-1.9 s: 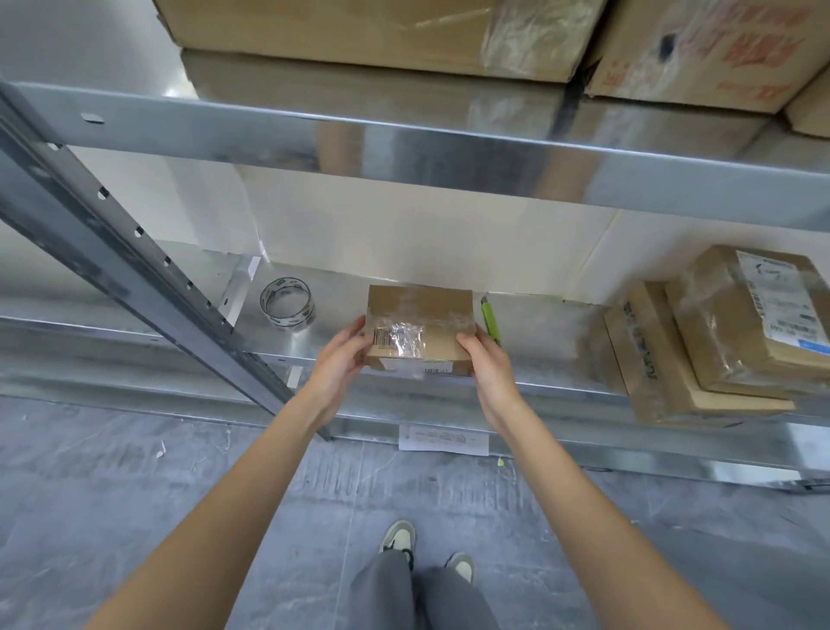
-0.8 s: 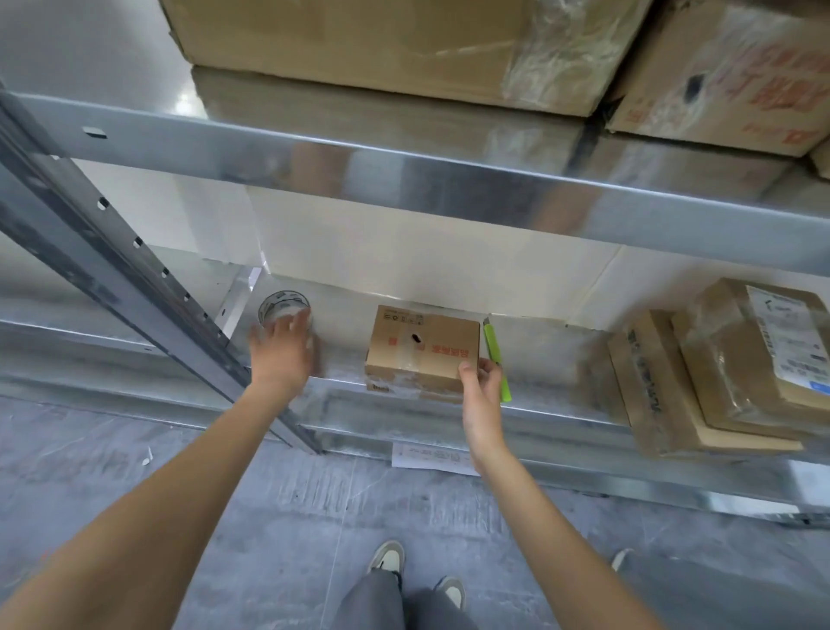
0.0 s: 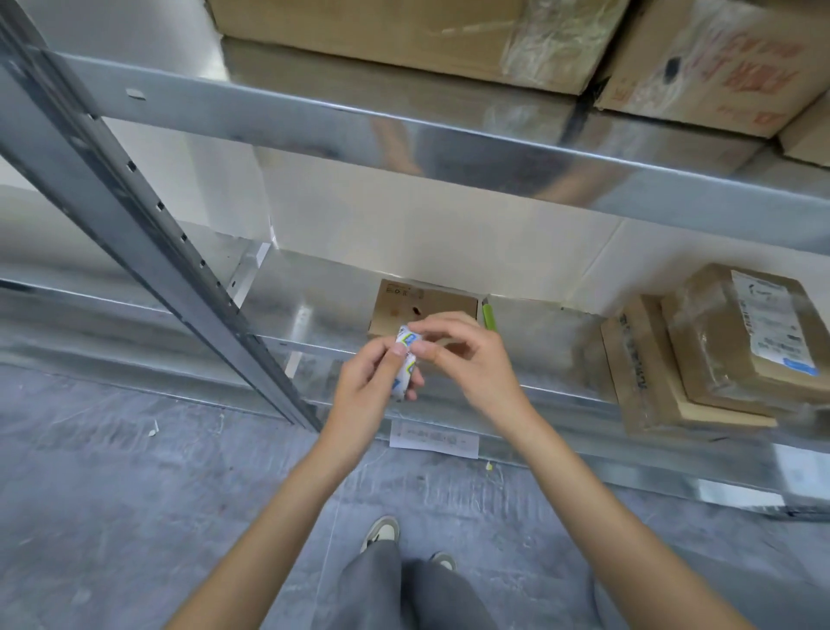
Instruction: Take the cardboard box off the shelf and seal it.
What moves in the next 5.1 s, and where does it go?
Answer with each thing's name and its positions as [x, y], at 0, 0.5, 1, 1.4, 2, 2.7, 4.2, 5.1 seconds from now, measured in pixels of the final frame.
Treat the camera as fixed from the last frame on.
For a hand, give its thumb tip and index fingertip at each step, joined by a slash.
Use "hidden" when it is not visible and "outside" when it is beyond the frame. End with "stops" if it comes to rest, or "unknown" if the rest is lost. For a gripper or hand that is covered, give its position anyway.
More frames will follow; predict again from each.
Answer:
small cardboard box with red print: [423, 314] [423, 314] [423, 314] [423, 314] [423, 314] [421, 325] [423, 332] [402, 335]
roll of clear tape: [405, 360] [421, 390] [407, 393] [404, 375] [407, 363] [388, 365] [393, 369] [409, 290]
left hand: [401, 345]/[419, 354] [428, 399]/[427, 421] [410, 393]/[412, 425] [412, 351]/[415, 391] [409, 335]/[411, 369] [407, 347]/[396, 309] [401, 354]/[367, 324] [389, 300]/[388, 289]
right hand: [411, 346]/[411, 326] [438, 355]/[432, 355] [443, 290]/[442, 292] [427, 265]/[427, 265] [423, 275]/[422, 278] [432, 295]/[433, 296] [421, 358]/[408, 320] [410, 316]/[419, 311]

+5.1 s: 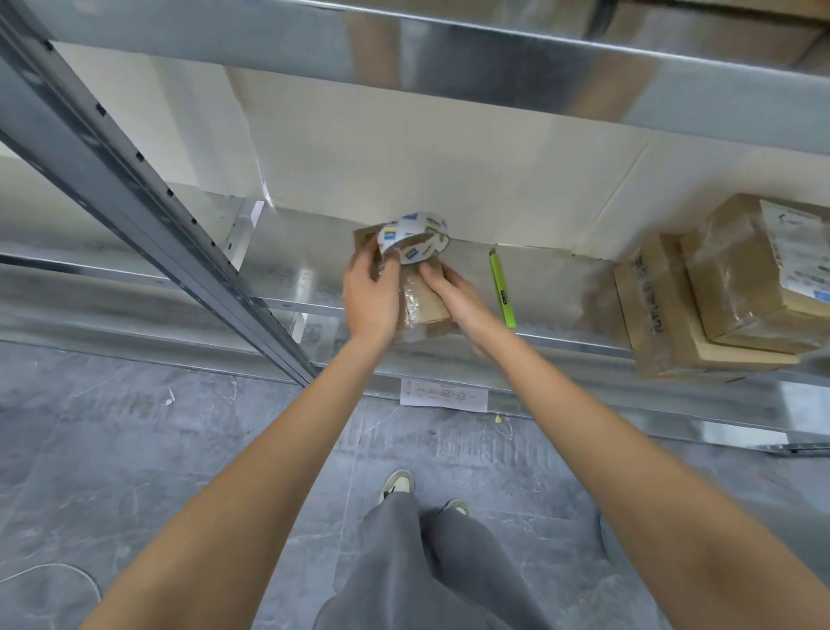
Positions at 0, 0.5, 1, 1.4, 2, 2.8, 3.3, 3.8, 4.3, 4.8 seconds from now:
small cardboard box with red print: [409, 286] [412, 292] [410, 288] [407, 288] [411, 278] [435, 279] [434, 280] [430, 277] [423, 274] [438, 285]
roll of clear tape: [414, 238] [416, 248] [344, 267] [340, 271] [340, 279] [455, 239] [381, 241] [369, 267] [376, 253] [472, 252]
left hand: [392, 250]/[391, 239] [388, 258]/[391, 249] [303, 280]/[316, 254] [340, 286]/[336, 274] [357, 295]/[365, 294] [429, 238]/[405, 225] [338, 256]/[354, 211] [382, 286]/[390, 285] [367, 258]/[373, 262] [441, 254]/[435, 243]
right hand: [415, 267]/[425, 263] [417, 279]/[437, 248] [422, 278]/[443, 247] [403, 276]/[443, 244] [377, 298]/[377, 252] [443, 279]/[456, 250] [441, 273]/[460, 242] [432, 271]/[450, 237] [405, 284]/[414, 238] [453, 286]/[463, 260]

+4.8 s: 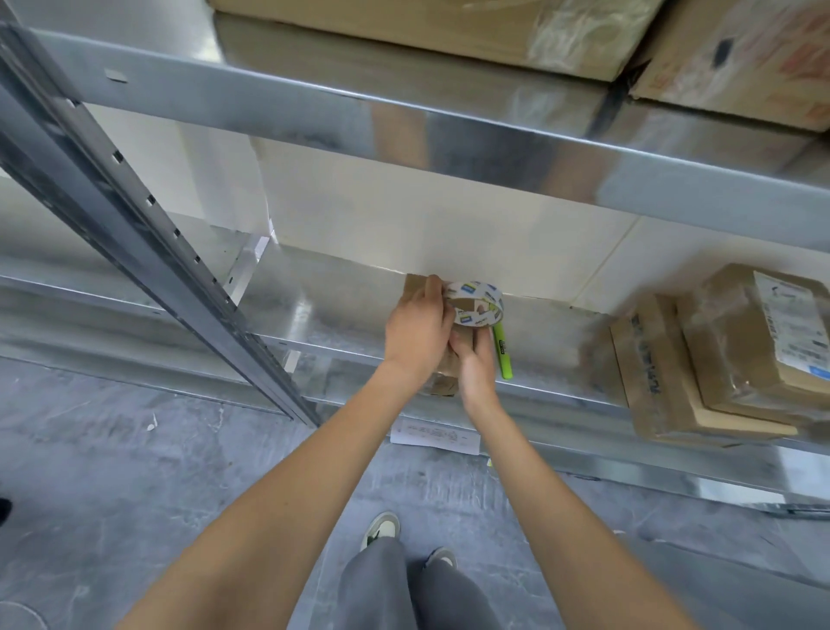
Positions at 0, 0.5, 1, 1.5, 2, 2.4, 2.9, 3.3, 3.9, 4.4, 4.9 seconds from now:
roll of clear tape: [472, 304] [410, 289] [396, 294] [381, 285] [367, 310] [367, 309] [367, 319] [410, 286] [440, 287] [445, 294] [420, 289]
left hand: [442, 304]/[436, 293] [373, 284]/[381, 271] [359, 292]/[367, 274] [353, 283]/[354, 293] [360, 317]/[364, 317] [363, 316]/[365, 313] [378, 326]/[382, 320] [392, 299]/[399, 292] [414, 295]/[418, 260] [479, 297]/[457, 294] [454, 299]/[432, 296]
right hand: [451, 335]/[463, 309] [451, 333]/[475, 303] [450, 330]/[464, 297] [431, 329]/[464, 298] [428, 326]/[450, 295] [390, 334]/[421, 295] [403, 338]/[412, 293] [417, 322]/[453, 289] [453, 322]/[470, 291] [450, 322]/[468, 299] [443, 321]/[470, 291]

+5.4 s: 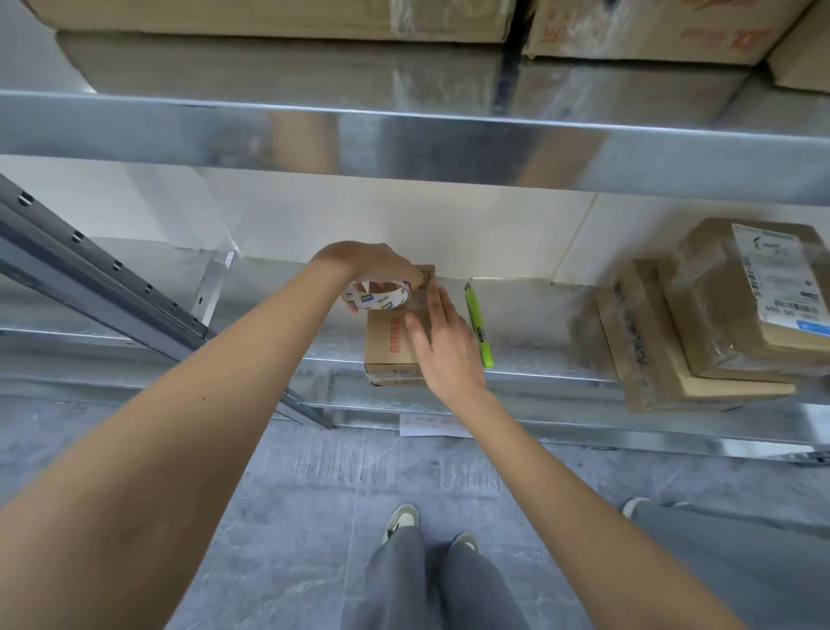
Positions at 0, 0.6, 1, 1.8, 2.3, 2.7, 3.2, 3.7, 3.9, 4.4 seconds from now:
small cardboard box with red print: [401, 327] [400, 327] [400, 327] [400, 327] [400, 327] [398, 323] [393, 321] [384, 327] stops
roll of clear tape: [377, 290] [376, 290] [376, 289] [375, 288] [371, 293] [363, 293] [345, 322] [357, 323] [362, 314] [343, 292]
green utility knife: [479, 325] [482, 312] [442, 322] [430, 326] [476, 315] [433, 328] stops
left hand: [411, 291]/[401, 301] [410, 287]/[396, 298] [414, 284]/[406, 293] [413, 282]/[405, 294] [404, 282]/[397, 299] [395, 274]/[392, 295] [352, 289]/[363, 295] [358, 299]/[363, 286] [363, 303]/[350, 265] [351, 289]/[327, 247]
right hand: [412, 312]/[434, 279] [486, 323]/[489, 312] [451, 322]/[435, 311] [444, 324]/[429, 316] [493, 346]/[488, 303] [365, 329]/[426, 289] [392, 302]/[395, 286] [366, 285]/[363, 291] [362, 275]/[364, 289] [350, 281]/[385, 273]

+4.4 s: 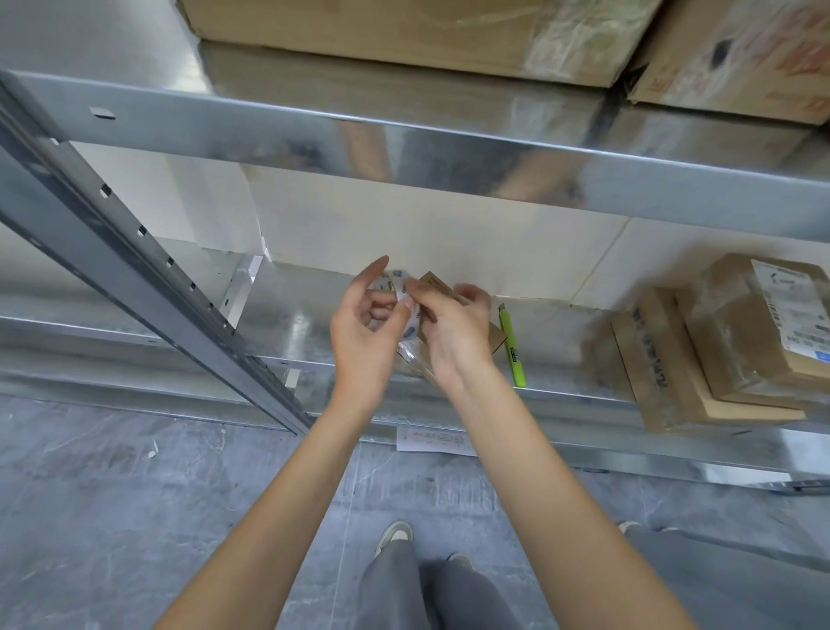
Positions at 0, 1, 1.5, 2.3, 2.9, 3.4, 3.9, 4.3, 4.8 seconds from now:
small cardboard box with red print: [438, 333] [445, 328] [457, 333] [438, 342] [444, 339] stops
roll of clear tape: [396, 301] [298, 321] stops
left hand: [408, 298]/[388, 257] [402, 307]/[395, 287] [409, 314]/[426, 305] [401, 303]/[413, 329] [404, 300]/[414, 313] [390, 298]/[418, 309] [402, 299]/[410, 290] [399, 296]/[412, 295] [404, 294]/[397, 286]
right hand: [406, 291]/[438, 285] [434, 379]/[448, 276] [417, 420]/[431, 330] [464, 307]/[501, 295] [418, 405]/[426, 354] [456, 334]/[493, 303] [423, 306]/[436, 272] [426, 379]/[428, 328] [464, 302]/[488, 286]

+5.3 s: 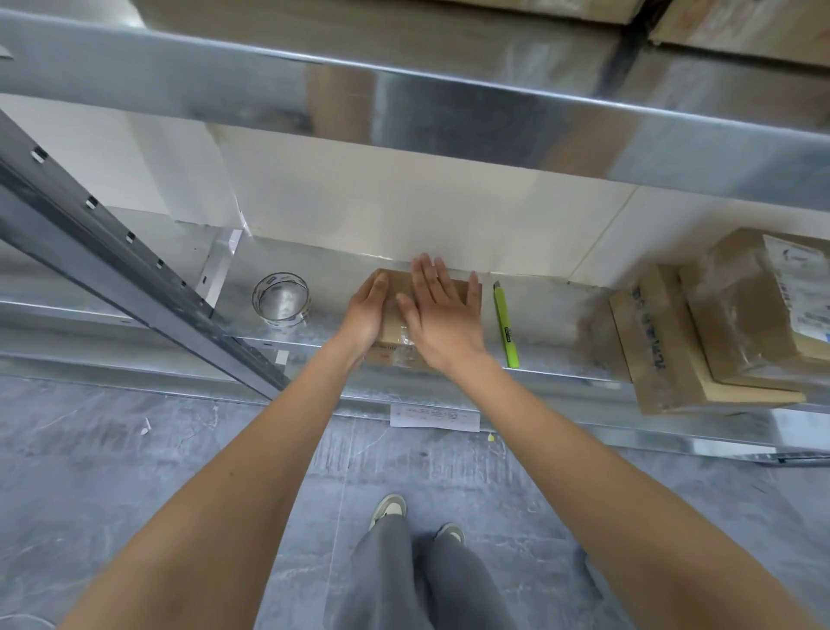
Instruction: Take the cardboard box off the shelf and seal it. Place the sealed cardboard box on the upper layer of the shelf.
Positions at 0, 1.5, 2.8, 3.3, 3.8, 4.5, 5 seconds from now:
small cardboard box with red print: [419, 320] [485, 378] hidden outside outside stops
cardboard box with white and blue label: [760, 309] [760, 309] [760, 309] [760, 309] [760, 309] [751, 311] [703, 293]
left hand: [383, 280]/[400, 280] [411, 428]/[426, 386] unknown
right hand: [403, 293]/[416, 258] [620, 438]/[593, 386] unknown

